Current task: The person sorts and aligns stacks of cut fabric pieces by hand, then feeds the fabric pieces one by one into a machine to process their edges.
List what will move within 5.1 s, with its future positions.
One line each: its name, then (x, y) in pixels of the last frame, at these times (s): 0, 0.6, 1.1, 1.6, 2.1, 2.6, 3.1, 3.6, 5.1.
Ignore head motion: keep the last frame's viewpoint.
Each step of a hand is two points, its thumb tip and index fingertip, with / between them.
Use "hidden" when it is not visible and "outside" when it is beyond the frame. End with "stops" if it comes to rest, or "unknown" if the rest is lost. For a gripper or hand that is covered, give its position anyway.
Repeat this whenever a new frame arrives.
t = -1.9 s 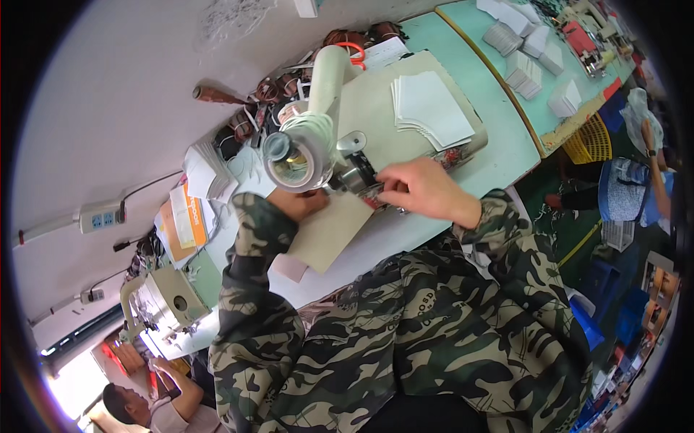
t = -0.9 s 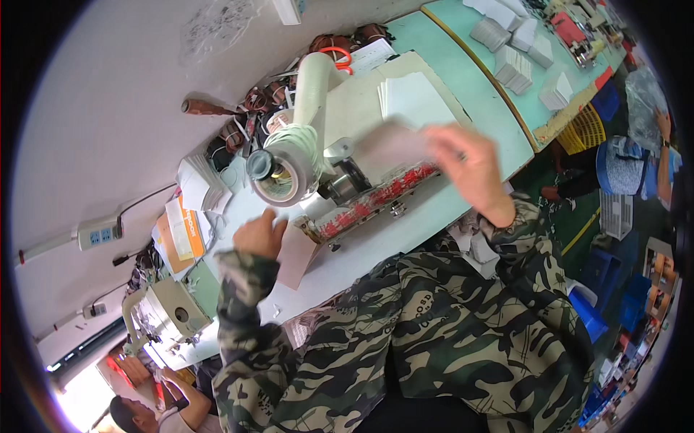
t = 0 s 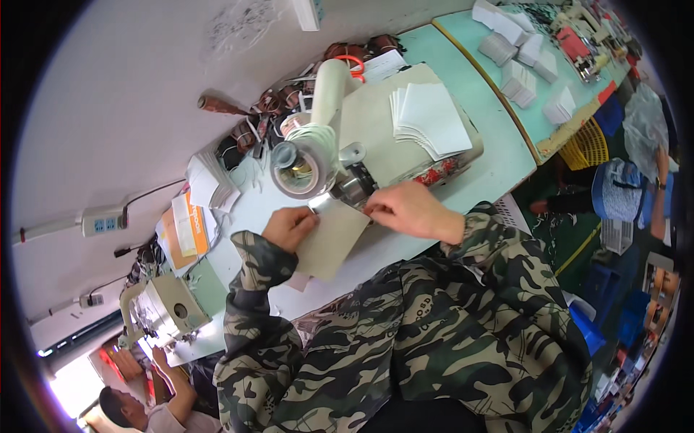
beige fabric piece: (330, 238) (356, 221) (363, 234) (345, 239) (436, 111) (439, 119) (439, 119) (439, 119) hidden
beige fabric piece: hidden hidden hidden hidden (299, 256) (299, 256) (327, 240) (360, 247) (440, 116)
left hand: (314, 220)/(312, 221) (335, 202)/(329, 208) (325, 224)/(340, 227) (328, 210)/(322, 215) (289, 263)/(279, 249) (283, 252)/(275, 247) (321, 212)/(320, 207) (329, 232)/(332, 241) (307, 223)/(306, 223)
right hand: (378, 216)/(375, 209) (377, 183)/(368, 166) (372, 209)/(370, 200) (374, 235)/(372, 235) (420, 158)/(419, 133) (318, 177)/(323, 135) (372, 201)/(369, 183) (374, 225)/(380, 219) (377, 209)/(374, 194)

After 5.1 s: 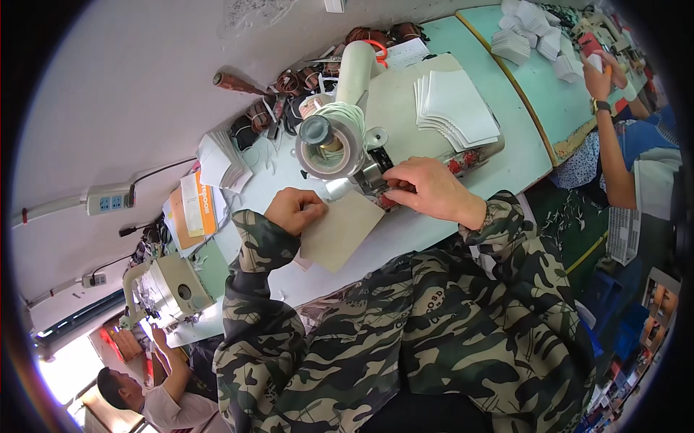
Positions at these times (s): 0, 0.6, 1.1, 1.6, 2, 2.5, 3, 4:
beige fabric piece: (339, 231) (383, 234) (370, 217) (463, 105) stops
left hand: (320, 207)/(320, 207) (349, 223)/(359, 235) (347, 187)/(339, 191) (301, 233)/(293, 219) (304, 231)/(296, 218) (303, 230)/(297, 217) (302, 228)/(296, 216) (306, 233)/(303, 226)
right hand: (394, 197)/(392, 181) (398, 206)/(402, 199) (396, 214)/(395, 212) (404, 181)/(408, 157) (367, 187)/(367, 175) (372, 189)/(371, 178) (391, 198)/(393, 189) (381, 198)/(384, 181)

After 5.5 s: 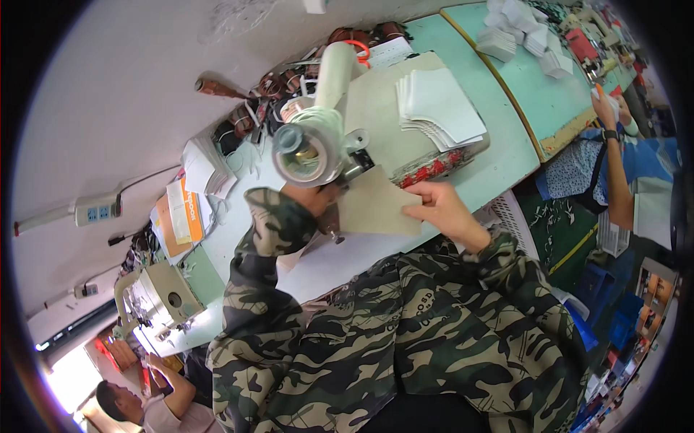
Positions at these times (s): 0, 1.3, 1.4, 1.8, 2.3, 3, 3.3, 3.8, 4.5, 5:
beige fabric piece: (376, 206) (447, 106) (447, 106) (447, 106) hidden hidden hidden hidden hidden hidden
beige fabric piece: hidden (381, 203) (369, 228) (357, 220) (441, 102) (441, 102) (441, 102) (441, 102) hidden hidden
beige fabric piece: hidden hidden hidden hidden (296, 242) (357, 211) (375, 224) (369, 210) (444, 100) (444, 100)
left hand: (329, 185)/(321, 185) (327, 206)/(337, 210) (329, 223)/(338, 234) (325, 192)/(320, 197) (286, 242)/(276, 234) (334, 193)/(330, 182) (330, 216)/(338, 229) (329, 187)/(320, 186) (276, 239)/(271, 226) (281, 233)/(277, 224)
right hand: (405, 206)/(399, 198) (385, 180)/(385, 169) (384, 203)/(386, 197) (383, 209)/(382, 207) (417, 163)/(416, 147) (375, 175)/(369, 157) (388, 195)/(389, 186) (397, 209)/(396, 204) (266, 171)/(269, 129) (386, 156)/(380, 139)

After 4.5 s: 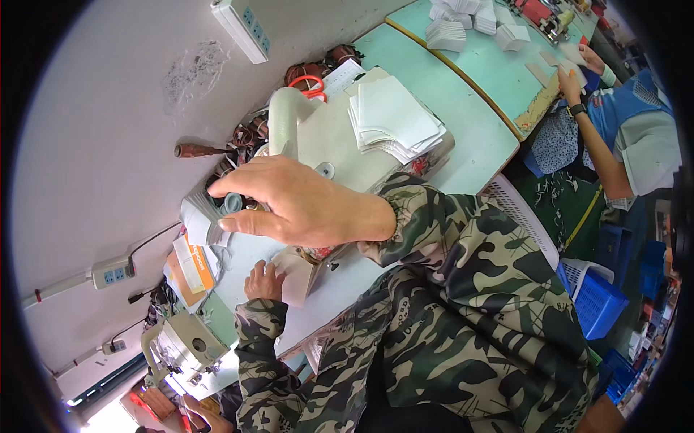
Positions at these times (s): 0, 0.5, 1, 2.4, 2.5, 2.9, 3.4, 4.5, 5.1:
beige fabric piece: (295, 276) (295, 276) (295, 276) (351, 227) (361, 213) (332, 257) (393, 109) (400, 117) (400, 117)
beige fabric piece: hidden hidden hidden hidden hidden hidden (292, 269) (315, 280) (364, 216)
left hand: (281, 276)/(272, 264) (283, 269)/(278, 262) (283, 267)/(275, 261) (316, 222)/(310, 216) (315, 231)/(316, 227) (304, 238)/(305, 244) (280, 264)/(270, 251) (295, 260)/(299, 259) (316, 230)/(317, 230)
right hand: (229, 231)/(228, 194) (338, 189)/(331, 174) (347, 218)/(343, 200) (345, 196)/(337, 180) (349, 192)/(342, 179) (356, 244)/(360, 240) (409, 147)/(405, 135) (365, 224)/(362, 212) (350, 195)/(342, 176)

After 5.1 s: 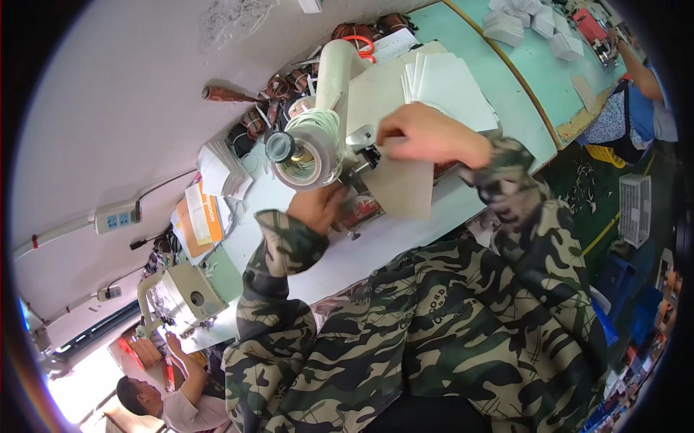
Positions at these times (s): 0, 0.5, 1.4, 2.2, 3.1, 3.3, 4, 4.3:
beige fabric piece: (401, 187) (360, 223) (455, 95) (455, 95) (455, 95) (455, 95) hidden hidden
beige fabric piece: hidden hidden (311, 231) (341, 227) (354, 226) (381, 205) (459, 92) (459, 92)
beige fabric piece: hidden hidden hidden hidden hidden hidden (310, 230) (343, 233)
left hand: (347, 193)/(346, 194) (339, 195)/(332, 205) (296, 224)/(290, 215) (336, 194)/(335, 188) (338, 195)/(332, 201) (337, 191)/(333, 183) (297, 228)/(289, 222) (328, 214)/(328, 214)
right hand: (391, 162)/(384, 142) (388, 213)/(389, 209) (405, 192)/(405, 178) (394, 181)/(390, 165) (386, 217)/(387, 215) (412, 208)/(406, 199) (414, 189)/(413, 173) (398, 193)/(394, 176)

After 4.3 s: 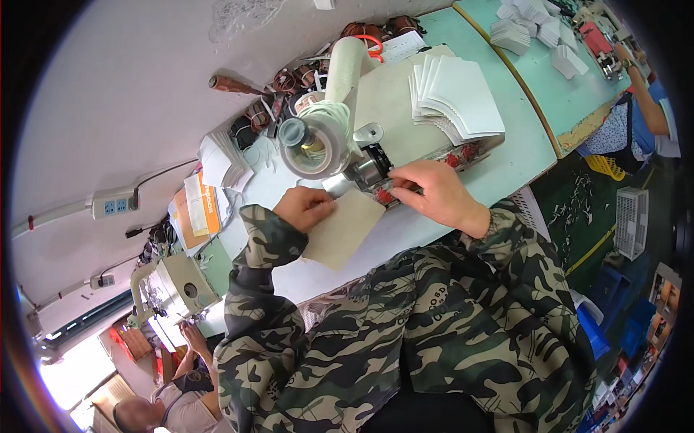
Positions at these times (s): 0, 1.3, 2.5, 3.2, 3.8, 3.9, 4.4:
beige fabric piece: (343, 229) (438, 122) (469, 99) (469, 99) hidden hidden hidden
beige fabric piece: hidden (311, 229) (387, 195) (379, 206) (464, 93) stops
left hand: (329, 209)/(328, 210) (311, 191)/(304, 186) (345, 185)/(342, 175) (345, 181)/(333, 186) (298, 229)/(291, 213) (296, 228)/(290, 213) (298, 229)/(296, 212)
right hand: (400, 191)/(397, 175) (472, 150)/(474, 135) (385, 163)/(378, 142) (404, 208)/(402, 202) (420, 184)/(419, 161) (413, 196)/(411, 174) (411, 205)/(408, 189)

